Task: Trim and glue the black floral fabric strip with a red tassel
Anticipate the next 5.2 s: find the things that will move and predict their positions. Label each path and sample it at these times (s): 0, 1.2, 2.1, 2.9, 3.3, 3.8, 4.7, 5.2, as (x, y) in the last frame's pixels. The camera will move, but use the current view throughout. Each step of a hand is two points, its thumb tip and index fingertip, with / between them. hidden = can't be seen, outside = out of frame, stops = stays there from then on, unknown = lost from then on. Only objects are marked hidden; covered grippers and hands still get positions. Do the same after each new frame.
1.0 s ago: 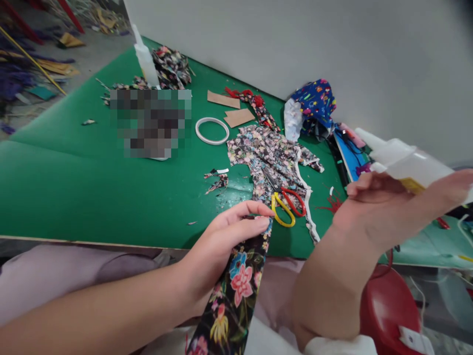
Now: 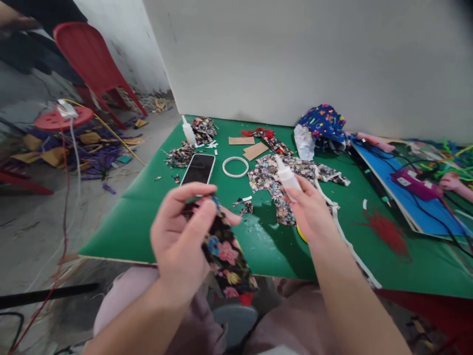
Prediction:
black floral fabric strip with red tassel: (223, 252) (236, 231) (278, 234) (279, 235) (279, 235) (283, 242) stops
translucent white glue bottle: (290, 180) (262, 191) stops
left hand: (212, 203)/(210, 194) (213, 200)/(202, 187) (234, 223)/(237, 214) (235, 226)/(241, 223) (236, 224)/(244, 217) (238, 230)/(250, 225) (241, 226)/(250, 224) (242, 226)/(250, 224)
right hand: (289, 187)/(289, 174) (277, 196)/(292, 167) (281, 245)/(281, 241) (286, 242)/(283, 244) (287, 241)/(284, 244) (288, 242)/(288, 254) (291, 237)/(289, 251) (289, 235)/(287, 246)

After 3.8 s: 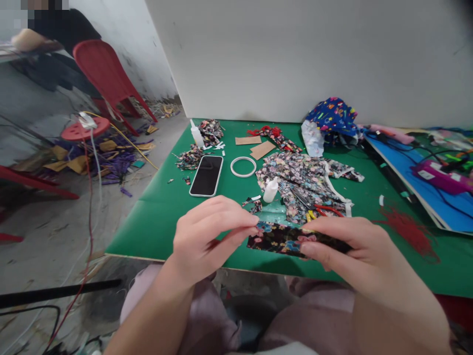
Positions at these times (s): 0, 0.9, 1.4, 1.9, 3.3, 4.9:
black floral fabric strip with red tassel: (294, 240) (296, 238) (295, 237) (292, 233) (282, 225) (199, 197)
left hand: (249, 228)/(261, 223) (252, 224)/(261, 223) (253, 224)/(261, 223) (246, 222)/(255, 214) (258, 217)/(260, 219) (162, 205)/(155, 202)
right hand: (300, 240)/(300, 252) (303, 235)/(301, 249) (301, 233)/(298, 244) (298, 235)/(296, 241) (287, 222)/(285, 221) (296, 276)/(286, 258)

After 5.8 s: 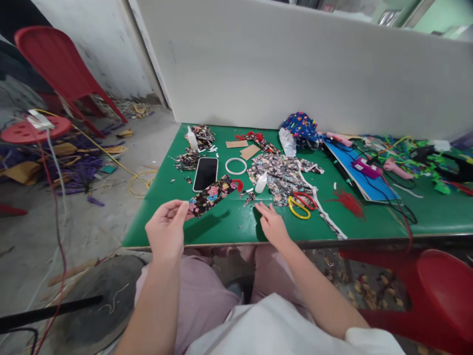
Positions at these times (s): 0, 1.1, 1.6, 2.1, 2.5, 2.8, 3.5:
black floral fabric strip with red tassel: (212, 195) (217, 191) (216, 192) (217, 192) (216, 194) (211, 192) (193, 196)
left hand: (187, 202)/(184, 202) (195, 195)/(191, 195) (195, 197)/(192, 196) (195, 197)/(191, 197) (194, 199)/(189, 199) (188, 198)/(184, 198) (165, 208)/(162, 208)
right hand: (254, 213)/(255, 204) (254, 216)/(256, 206) (240, 206)/(243, 197) (241, 216)/(239, 204) (269, 230)/(270, 214) (246, 214)/(242, 204) (258, 184)/(274, 172)

